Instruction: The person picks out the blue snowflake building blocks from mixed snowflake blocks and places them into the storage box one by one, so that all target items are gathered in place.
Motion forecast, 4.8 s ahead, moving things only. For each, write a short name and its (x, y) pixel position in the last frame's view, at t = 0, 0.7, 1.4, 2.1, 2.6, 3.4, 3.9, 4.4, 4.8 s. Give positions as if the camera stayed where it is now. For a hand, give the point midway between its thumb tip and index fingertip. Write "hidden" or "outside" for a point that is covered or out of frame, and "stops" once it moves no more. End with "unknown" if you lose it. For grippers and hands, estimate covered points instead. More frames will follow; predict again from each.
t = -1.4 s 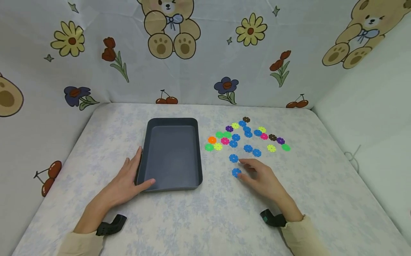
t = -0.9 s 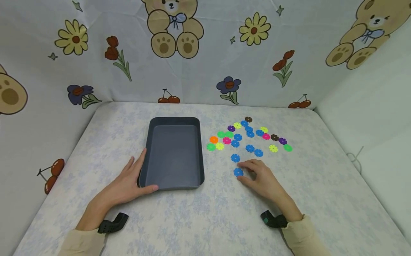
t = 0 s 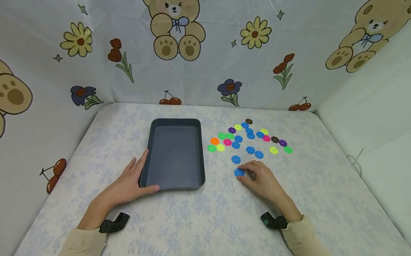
blue snowflake block: (239, 173) (238, 170) (235, 166) (227, 162) (220, 160) (204, 159) (193, 162) (183, 165) (175, 167)
right hand: (241, 175) (240, 173) (237, 169) (228, 165) (222, 162) (205, 162) (194, 165) (184, 167) (176, 170)

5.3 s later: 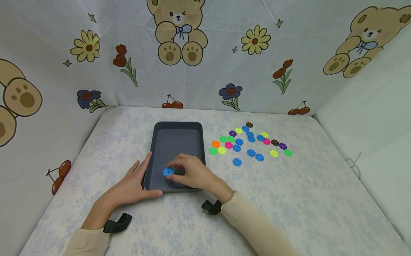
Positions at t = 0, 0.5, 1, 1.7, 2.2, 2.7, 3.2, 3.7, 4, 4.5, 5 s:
blue snowflake block: (168, 172) (161, 177) (159, 180) stops
right hand: (169, 174) (161, 178) (159, 181) (161, 183) (161, 183) (163, 177) (170, 168) (185, 154) (197, 145) (209, 138) (223, 133)

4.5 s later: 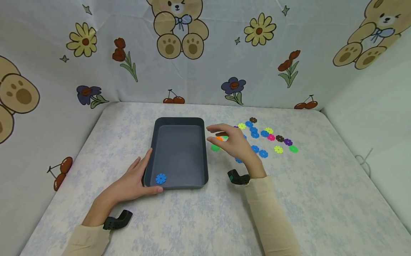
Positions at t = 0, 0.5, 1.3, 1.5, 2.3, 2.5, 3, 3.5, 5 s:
blue snowflake block: (244, 137) (244, 137) (244, 137) (244, 137) (242, 138) (243, 138) (243, 137) (239, 134) (209, 133)
right hand: (211, 135) (225, 130) (240, 130) (242, 131) (247, 136) (247, 136) (246, 137) (242, 134) (211, 134)

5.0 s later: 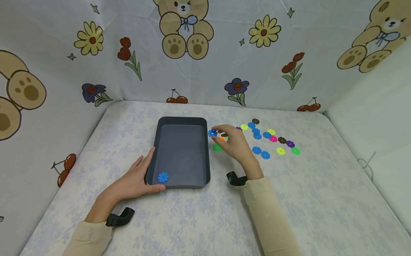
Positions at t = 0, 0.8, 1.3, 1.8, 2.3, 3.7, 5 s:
blue snowflake block: (213, 133) (196, 138) (187, 142) (180, 147) (173, 152) (165, 165) (165, 166)
right hand: (214, 134) (198, 139) (189, 143) (181, 148) (173, 154) (167, 168) (166, 166)

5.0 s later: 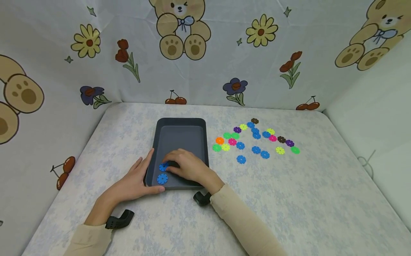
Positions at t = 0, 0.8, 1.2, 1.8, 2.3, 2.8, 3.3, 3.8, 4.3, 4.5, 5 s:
right hand: (166, 167) (169, 162) (176, 156) (190, 148) (201, 141) (212, 137) (222, 134) (231, 134) (235, 136) (237, 137) (241, 141)

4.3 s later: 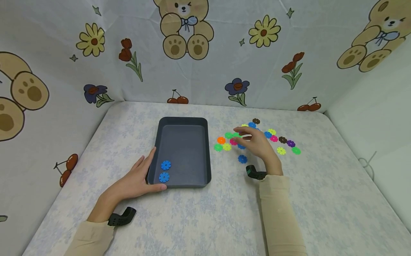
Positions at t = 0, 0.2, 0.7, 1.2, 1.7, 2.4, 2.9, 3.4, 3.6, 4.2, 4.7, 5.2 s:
blue snowflake block: (241, 146) (241, 146) (241, 146) (241, 146) (242, 145) (242, 143) (241, 141) (241, 140) (239, 139) (235, 138) (231, 136) (226, 135)
right hand: (237, 135) (238, 137) (243, 141) (243, 145) (243, 146) (243, 145) (243, 142) (241, 141) (240, 141) (234, 139) (230, 138) (225, 137)

